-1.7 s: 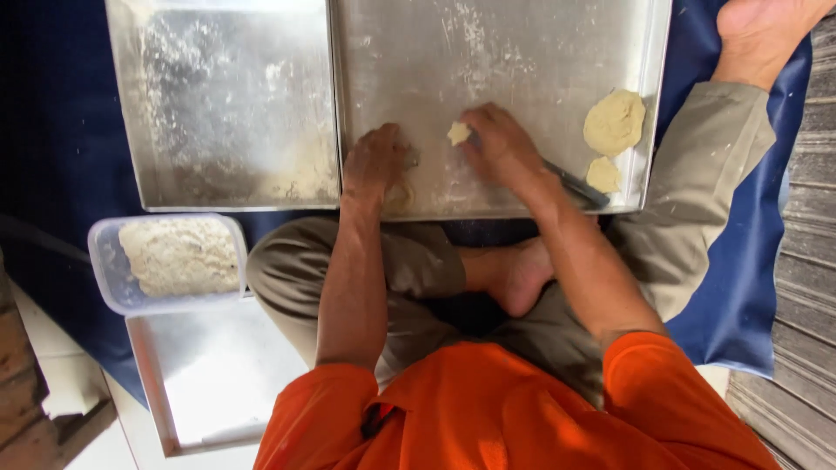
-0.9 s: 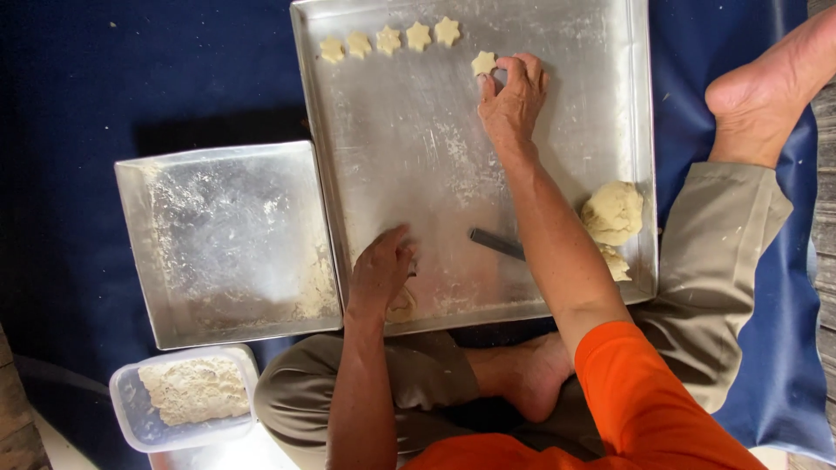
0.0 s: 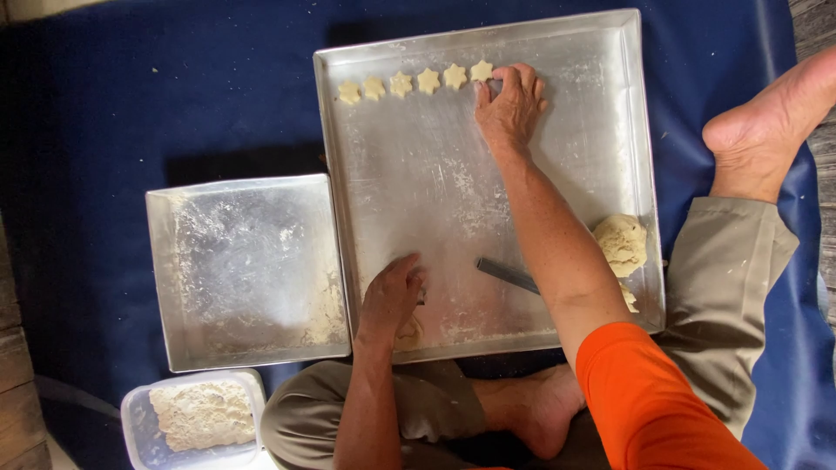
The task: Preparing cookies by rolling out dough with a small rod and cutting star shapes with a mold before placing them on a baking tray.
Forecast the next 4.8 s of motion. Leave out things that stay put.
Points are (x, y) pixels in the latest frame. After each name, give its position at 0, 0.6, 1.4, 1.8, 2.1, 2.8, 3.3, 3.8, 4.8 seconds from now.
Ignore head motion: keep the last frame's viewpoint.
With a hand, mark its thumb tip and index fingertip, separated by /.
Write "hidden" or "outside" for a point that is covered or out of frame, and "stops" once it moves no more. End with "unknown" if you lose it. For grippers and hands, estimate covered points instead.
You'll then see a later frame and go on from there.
star-shaped dough cookie: (481, 72) (523, 75) stops
small metal star cutter: (419, 294) (418, 302) (418, 319) (418, 327) (401, 322) (505, 320) (583, 318) stops
small round piece of dough: (626, 299) (626, 299) (626, 299) (626, 299) (626, 299) (681, 290) (633, 287) (558, 305) (505, 323)
left hand: (415, 280)/(414, 258) (416, 277)/(413, 256) (439, 289)/(432, 251) (422, 299)/(421, 279) (400, 295)/(389, 273) (454, 301)/(461, 280) (442, 302)/(431, 282) (460, 295)/(462, 302) (516, 320)/(518, 302)
right hand: (480, 87)/(493, 76) (477, 92)/(510, 59) (544, 349)/(536, 343) (580, 325)/(574, 317) (624, 294)/(630, 280) (672, 285)/(698, 281) (640, 291)/(652, 274) (574, 311)/(582, 291) (529, 338)/(513, 340)

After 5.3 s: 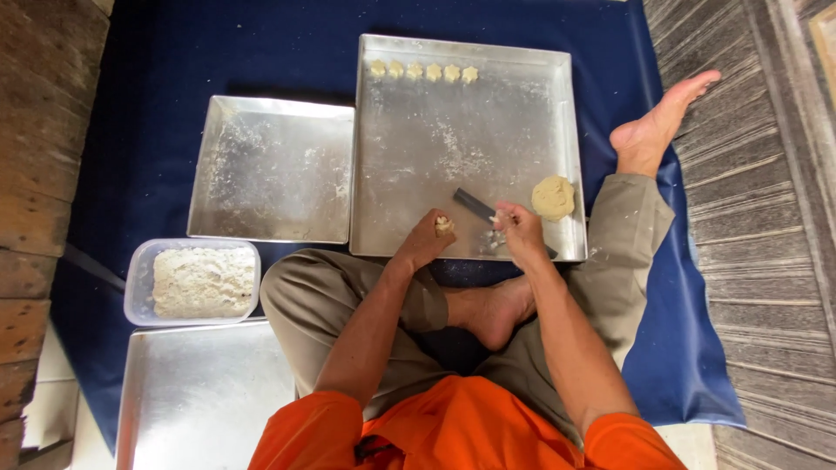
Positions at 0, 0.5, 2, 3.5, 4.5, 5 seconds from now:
small round piece of dough: (443, 225) (463, 234) (477, 227) (463, 230) stops
left hand: (455, 232)/(449, 221) (451, 227)/(454, 219) (465, 227)/(465, 217) (456, 229)/(453, 218) (439, 218)/(449, 223) (455, 227)/(461, 232)
right hand: (500, 212)/(497, 203) (466, 236)/(468, 220) (474, 220)/(483, 216) (461, 226)/(459, 217) (454, 230)/(452, 208) (461, 219)/(458, 213)

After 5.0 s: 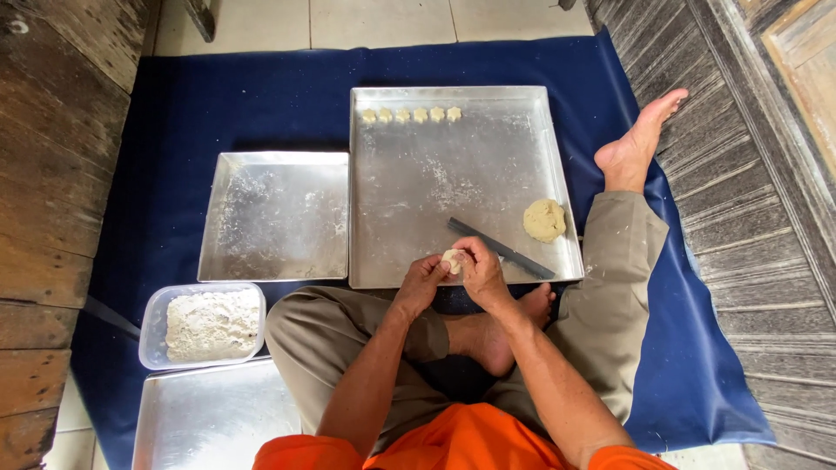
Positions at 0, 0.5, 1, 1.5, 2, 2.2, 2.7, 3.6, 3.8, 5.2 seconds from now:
small round piece of dough: (452, 260) (451, 255) (439, 269) (446, 262) (435, 253) (437, 262) (433, 256) (446, 261) (443, 260) (443, 254)
left hand: (451, 261)/(458, 265) (452, 259)/(450, 247) (433, 243)/(442, 264) (434, 253)/(444, 258) (420, 252)/(427, 249) (425, 254)/(432, 259) (425, 248)/(433, 246) (435, 258)/(440, 260) (435, 259)/(438, 260) (439, 261)/(427, 244)
right hand: (456, 252)/(452, 247) (450, 268)/(451, 251) (432, 281)/(447, 244) (452, 259)/(451, 256) (440, 259)/(438, 249) (438, 259)/(444, 251) (438, 262)/(431, 248) (453, 252)/(450, 251) (447, 263)/(445, 253) (438, 260)/(437, 262)

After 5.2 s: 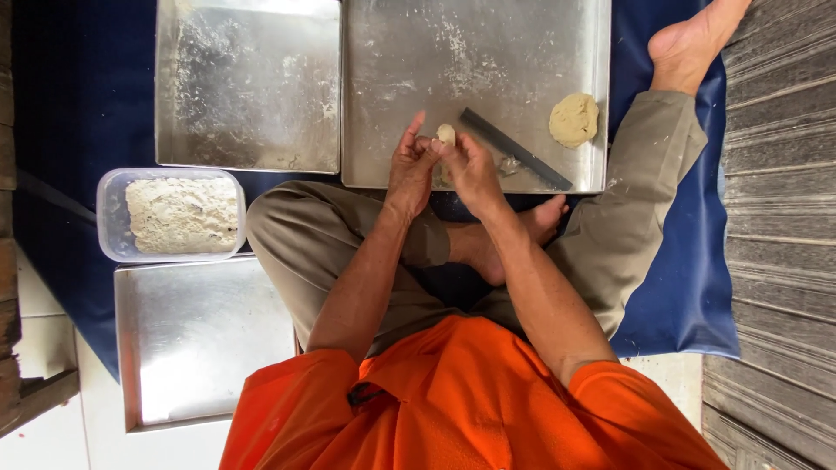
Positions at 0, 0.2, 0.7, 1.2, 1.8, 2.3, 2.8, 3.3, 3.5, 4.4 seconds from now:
dark gray rolling rod: (515, 149) (515, 149) (515, 149) (515, 149) (515, 149) (515, 149) (527, 121) stops
small round piece of dough: (445, 134) (447, 139) (441, 139) (439, 143) (434, 147) (399, 132) (436, 143) (451, 149) (454, 147) (450, 157)
ragged dough scrap: (445, 175) (445, 175) (445, 175) (445, 175) (445, 175) (446, 167) (472, 164) (498, 161) (510, 159) (510, 159)
left hand: (439, 142)/(426, 117) (434, 138)/(441, 133) (429, 136)/(432, 130) (433, 140)/(434, 135) (418, 138)/(427, 137) (395, 126)/(399, 127) (434, 140)/(430, 134) (442, 151)/(439, 133) (450, 153)/(449, 136) (453, 157)/(450, 155)
right hand: (441, 143)/(438, 144) (447, 147)/(447, 160) (437, 153)/(451, 119) (450, 138)/(448, 135) (443, 150)/(439, 142) (440, 177)/(436, 165) (463, 157)/(471, 135) (466, 143)/(464, 136) (452, 157)/(461, 133) (467, 146)/(462, 156)

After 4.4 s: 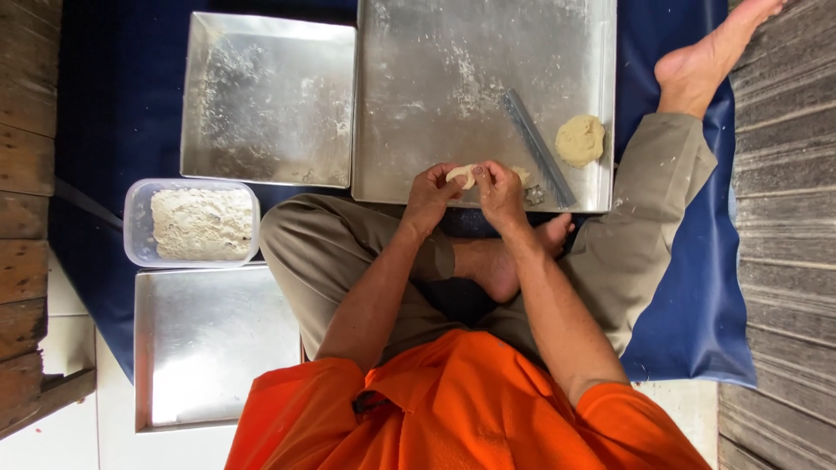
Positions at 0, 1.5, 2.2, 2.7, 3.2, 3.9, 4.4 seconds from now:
small round piece of dough: (461, 176) (452, 173) (467, 158) (459, 172) (456, 170) (455, 167) (451, 164)
left hand: (465, 176)/(462, 174) (453, 166)/(450, 165) (448, 178)/(449, 176) (453, 168)/(455, 165) (448, 167)/(451, 165) (452, 170)/(454, 156) (460, 167)/(455, 156)
right hand: (478, 166)/(474, 176) (471, 166)/(464, 166) (463, 189)/(465, 168) (461, 183)/(463, 157) (463, 172)/(461, 157) (455, 178)/(466, 151) (465, 165)/(466, 158)

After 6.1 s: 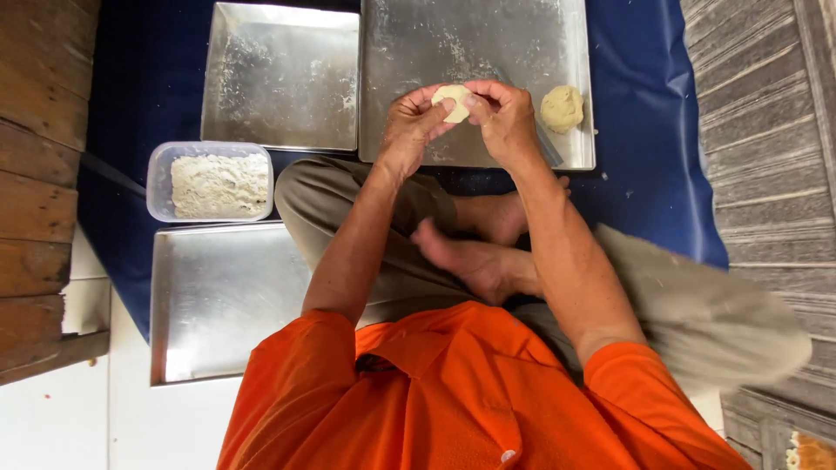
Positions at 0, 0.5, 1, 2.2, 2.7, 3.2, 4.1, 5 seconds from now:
dark gray rolling rod: (538, 133) (538, 133) (515, 114) (441, 131) (440, 127) (440, 122) (441, 118) (441, 137)
small round piece of dough: (452, 103) (436, 115) stops
left hand: (445, 105)/(447, 88) (442, 116)/(438, 96) (422, 118)/(428, 99) (423, 102)/(412, 81) (419, 91)/(411, 66) (421, 101)/(409, 76) (419, 74)/(413, 53) (420, 116)/(407, 99)
right hand: (468, 101)/(462, 89) (514, 130)/(513, 122) (525, 145)/(534, 129) (461, 94)/(461, 77) (461, 82)/(461, 60) (459, 87)/(464, 66) (454, 102)/(454, 82) (461, 124)/(462, 112)

